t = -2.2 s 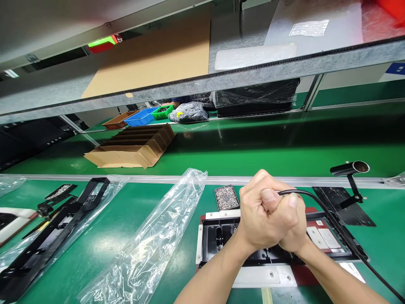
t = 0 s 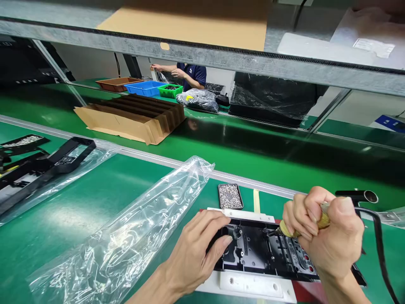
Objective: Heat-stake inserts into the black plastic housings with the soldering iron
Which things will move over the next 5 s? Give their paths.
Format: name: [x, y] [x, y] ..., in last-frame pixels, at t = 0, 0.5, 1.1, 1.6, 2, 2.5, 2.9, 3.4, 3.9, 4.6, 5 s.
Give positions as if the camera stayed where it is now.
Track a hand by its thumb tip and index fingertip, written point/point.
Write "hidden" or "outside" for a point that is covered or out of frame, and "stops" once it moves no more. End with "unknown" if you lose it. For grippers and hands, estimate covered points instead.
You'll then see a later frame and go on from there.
soldering iron with yellow grip: [304, 224] [302, 226] [304, 222] [303, 227] [292, 232] stops
left hand: [225, 233]/[232, 223] [223, 238]/[233, 231] stops
right hand: [333, 190]/[317, 224] [329, 192]/[319, 229] [318, 188]/[309, 201] [318, 190]/[316, 223] [317, 196]/[321, 228] [320, 197]/[321, 231] [323, 195]/[320, 232] [320, 192]/[319, 231] [321, 195]/[320, 233] [323, 195]/[322, 235] [324, 195]/[323, 235]

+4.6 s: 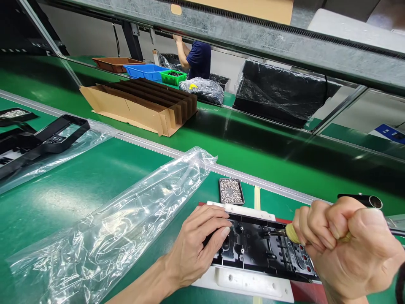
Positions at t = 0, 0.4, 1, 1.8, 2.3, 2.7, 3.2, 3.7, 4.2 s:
soldering iron with yellow grip: [308, 233] [307, 234] [308, 234] [307, 233] [308, 232] [308, 233] [309, 233] [309, 232] [318, 231]
right hand: [348, 197]/[340, 240] [351, 198]/[340, 240] [350, 196]/[339, 238] [346, 198]/[341, 240] [352, 198]/[340, 240] [353, 198]/[339, 239] [354, 196]/[340, 240] [341, 195]/[337, 237] [335, 193]/[341, 237]

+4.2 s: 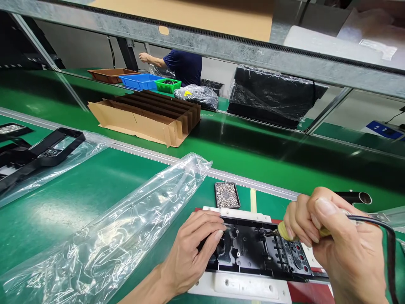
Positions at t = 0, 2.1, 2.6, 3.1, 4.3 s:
soldering iron with yellow grip: [304, 230] outside [364, 190] [374, 199] [374, 199]
black plastic housing: [273, 251] [273, 251] [273, 251] [243, 230] [239, 223]
right hand: [315, 192]/[324, 234] outside outside/[386, 182] outside/[394, 206] [286, 280]/[278, 256]

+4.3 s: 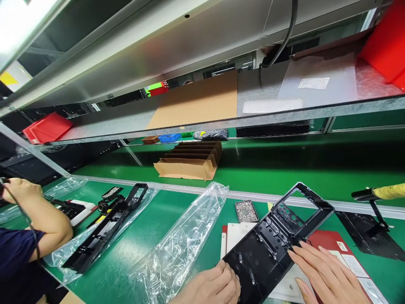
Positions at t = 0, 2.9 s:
black plastic housing: [275, 243] [239, 182]
long clear plastic bag: [184, 243] [281, 164]
left hand: [232, 278]/[233, 274] [236, 186]/[244, 190]
right hand: [299, 276]/[288, 256] [268, 185]/[270, 180]

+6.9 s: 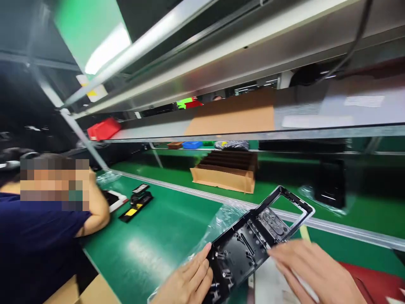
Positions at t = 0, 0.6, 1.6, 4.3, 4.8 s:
black plastic housing: [256, 241] [373, 293] [371, 295] [383, 296] [362, 288]
left hand: [204, 278]/[212, 272] [280, 272]/[276, 271] [269, 250]/[285, 252] outside/[340, 301] [319, 301]/[329, 290]
right hand: [287, 263]/[272, 249] [361, 288]/[351, 288] [361, 293]/[346, 287] unknown

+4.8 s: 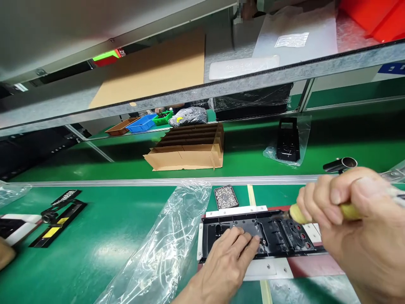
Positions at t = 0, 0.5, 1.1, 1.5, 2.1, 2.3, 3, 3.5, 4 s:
soldering iron with yellow grip: [323, 213] [277, 224] [270, 221] [270, 223] [272, 225] [267, 224] [266, 221] stops
black plastic housing: [275, 235] [251, 233] stops
small metal insert: hidden hidden hidden hidden hidden [235, 202] [262, 223] hidden hidden
left hand: [249, 251]/[258, 238] [191, 242]/[191, 220] [185, 234]/[189, 213] [220, 199]/[223, 199] [219, 194]/[222, 198] [228, 199]/[233, 201] [255, 225]/[254, 232] [251, 228]/[259, 228] [245, 223]/[257, 221]
right hand: [338, 174]/[343, 207] [278, 191]/[296, 229] [268, 193]/[286, 227] unknown

